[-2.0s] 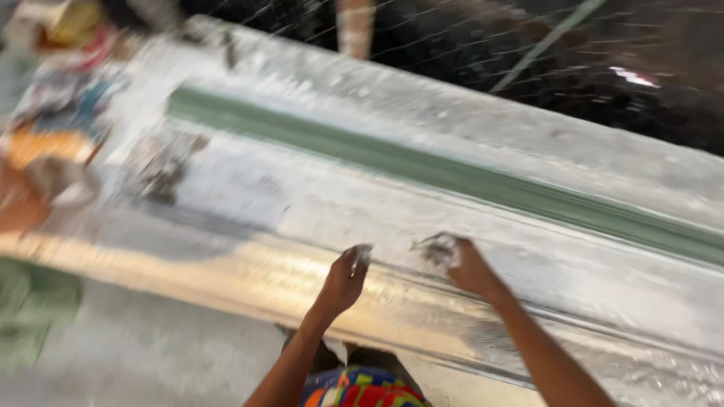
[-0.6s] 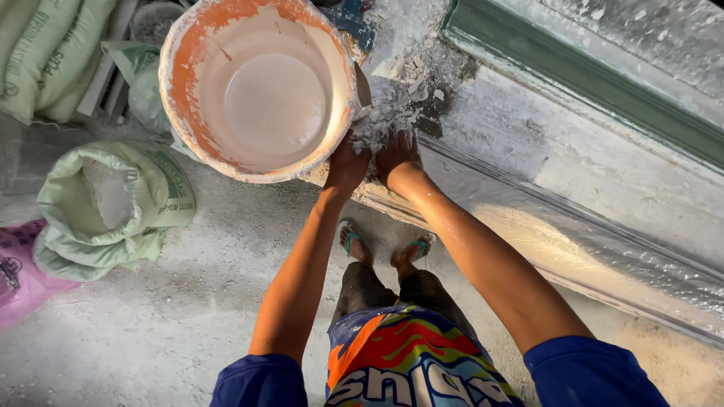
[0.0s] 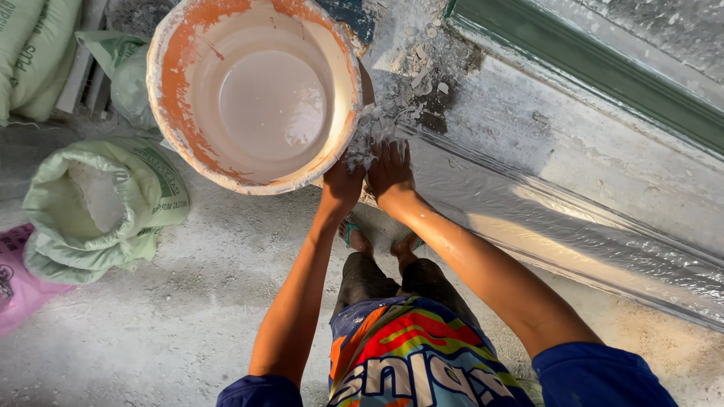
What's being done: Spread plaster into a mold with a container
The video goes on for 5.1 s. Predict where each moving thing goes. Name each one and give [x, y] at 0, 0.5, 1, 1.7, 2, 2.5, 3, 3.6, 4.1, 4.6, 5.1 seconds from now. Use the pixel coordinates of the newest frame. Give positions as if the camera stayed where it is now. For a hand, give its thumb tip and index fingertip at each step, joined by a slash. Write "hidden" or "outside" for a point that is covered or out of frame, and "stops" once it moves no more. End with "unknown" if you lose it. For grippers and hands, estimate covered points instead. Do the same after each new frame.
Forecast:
left hand: [363, 170]/[358, 144] [358, 162]/[352, 147] [352, 172]/[353, 170] [360, 212]/[360, 202] [366, 217]/[372, 209] [403, 208]/[401, 194] [413, 205]/[405, 191] [398, 198]/[390, 185] [405, 201]/[392, 178] [396, 197]/[388, 179] [402, 203]/[391, 189]
right hand: [371, 183]/[377, 168] [371, 183]/[370, 159] [403, 176]/[409, 163] [391, 185]/[390, 173] [389, 184]/[393, 175] [402, 190]/[408, 183] [480, 217]/[474, 206] [405, 162]/[406, 149] [396, 152]/[402, 137] [398, 179]/[397, 155] [431, 217]/[431, 191]

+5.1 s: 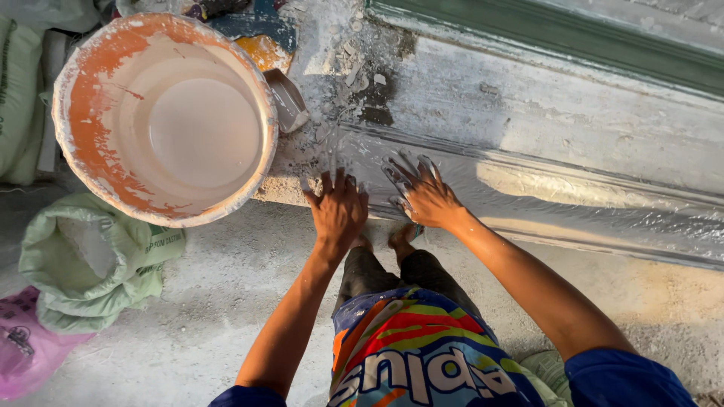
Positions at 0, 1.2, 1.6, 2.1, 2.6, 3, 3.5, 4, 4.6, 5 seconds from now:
orange plastic bucket: [170, 121] [170, 121] [170, 121] [170, 121] [170, 121] [170, 121] [170, 121] [170, 121] [192, 112] [202, 113]
left hand: [363, 199]/[352, 187] [359, 195]/[349, 181] [361, 202]/[348, 183] [342, 223]/[337, 209] [345, 231]/[341, 208] [369, 232]/[365, 214] [352, 206]/[349, 191] [324, 218]/[317, 213] [136, 146]/[121, 139] [150, 151]/[133, 142]
right hand: [396, 208]/[394, 181] [373, 193]/[360, 166] [372, 184]/[354, 158] [360, 150]/[348, 122] [375, 167]/[348, 148] [382, 179]/[364, 172] [365, 103]/[365, 121] [309, 43]/[288, 61] [252, 160]/[256, 150] [252, 125]/[268, 121]

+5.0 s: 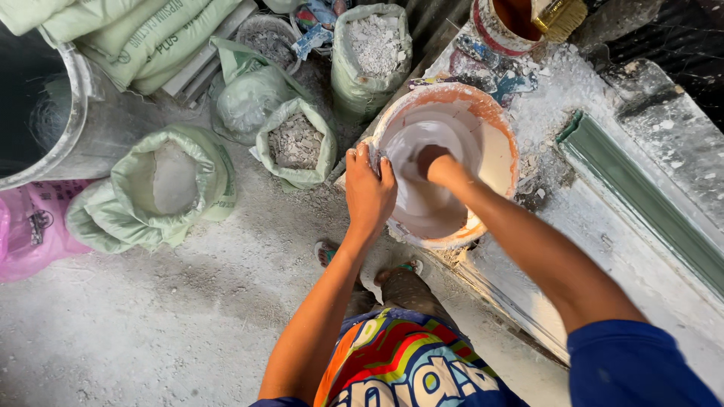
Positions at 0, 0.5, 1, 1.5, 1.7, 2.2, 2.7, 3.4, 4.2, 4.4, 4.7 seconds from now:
right hand: [416, 173]/[425, 175] [413, 188]/[421, 189] [409, 208]/[413, 190] [422, 180]/[425, 177] [404, 195]/[409, 195] [418, 173]/[422, 176] [403, 175]/[414, 176] [412, 193]/[413, 187] [410, 190]/[415, 194] [402, 178]/[406, 181] [402, 191]/[407, 191]

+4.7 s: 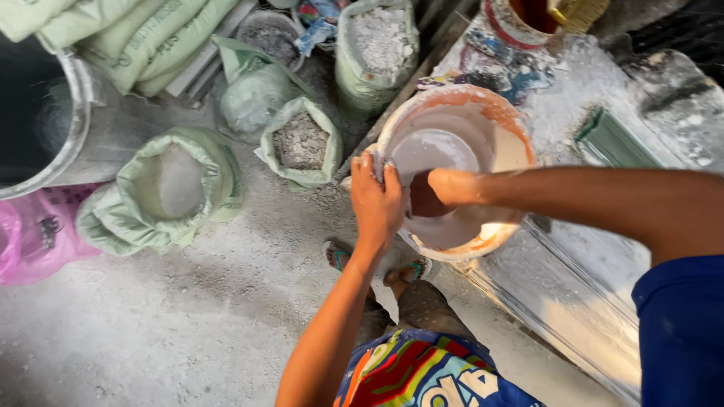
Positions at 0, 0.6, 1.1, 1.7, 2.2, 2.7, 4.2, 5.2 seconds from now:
orange plastic bucket: [454, 173] [458, 174] [448, 169] [424, 161] [394, 136] stops
small plaster-coated scoop container: hidden hidden hidden hidden [490, 178] [532, 194] [427, 179] [534, 257]
left hand: [390, 175]/[381, 167] [392, 179]/[382, 172] [389, 176]/[376, 168] [373, 168]/[361, 150] [476, 216]/[456, 198] [516, 214]/[513, 209] [413, 190]/[401, 177] [506, 258]/[502, 251]
right hand: [412, 197]/[418, 197] [445, 224]/[447, 223] [446, 176]/[432, 160] [470, 180]/[466, 175] [572, 264]/[560, 261] [599, 299]/[587, 292] [553, 307]/[542, 297] [569, 331]/[558, 324]

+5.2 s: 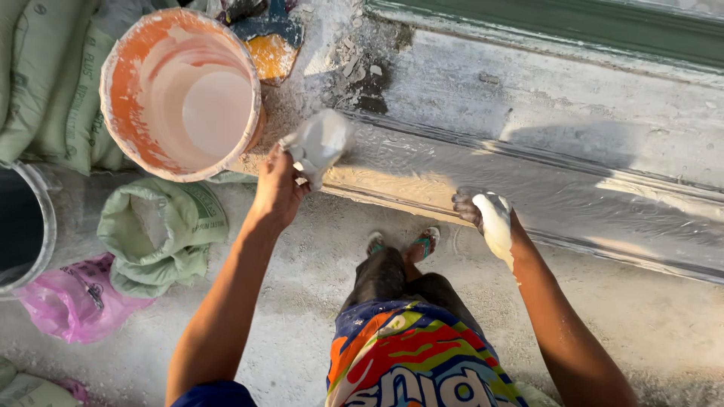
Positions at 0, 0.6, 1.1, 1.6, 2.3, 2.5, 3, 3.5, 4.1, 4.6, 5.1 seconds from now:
small plaster-coated scoop container: [321, 140] [328, 157] [436, 170] [663, 217] outside outside outside outside outside outside outside
left hand: [297, 154]/[303, 150] [313, 171]/[303, 164] [420, 187]/[403, 164] [649, 235]/[626, 196] outside outside outside outside outside outside outside
right hand: [475, 200]/[465, 200] [457, 190]/[449, 186] [542, 225]/[531, 220] outside outside outside outside outside outside outside outside

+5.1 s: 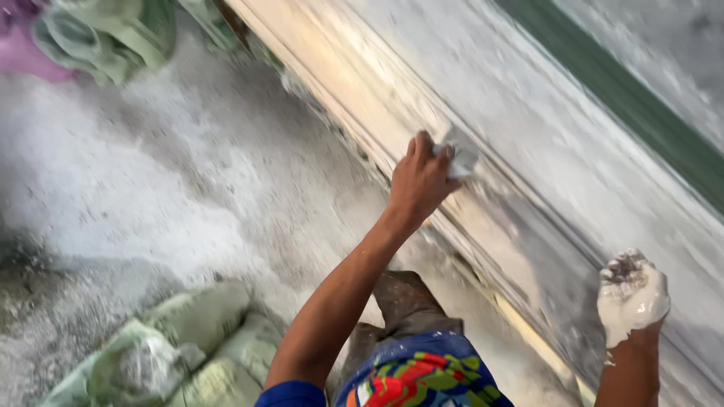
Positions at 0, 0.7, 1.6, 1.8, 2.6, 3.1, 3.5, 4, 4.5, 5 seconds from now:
small plaster-coated scoop container: [456, 156] outside outside outside outside outside outside outside outside hidden
left hand: [458, 186]/[445, 153] outside outside outside outside outside outside outside outside outside
right hand: [635, 267]/[633, 258] [375, 20]/[369, 24] outside outside outside outside outside outside outside outside

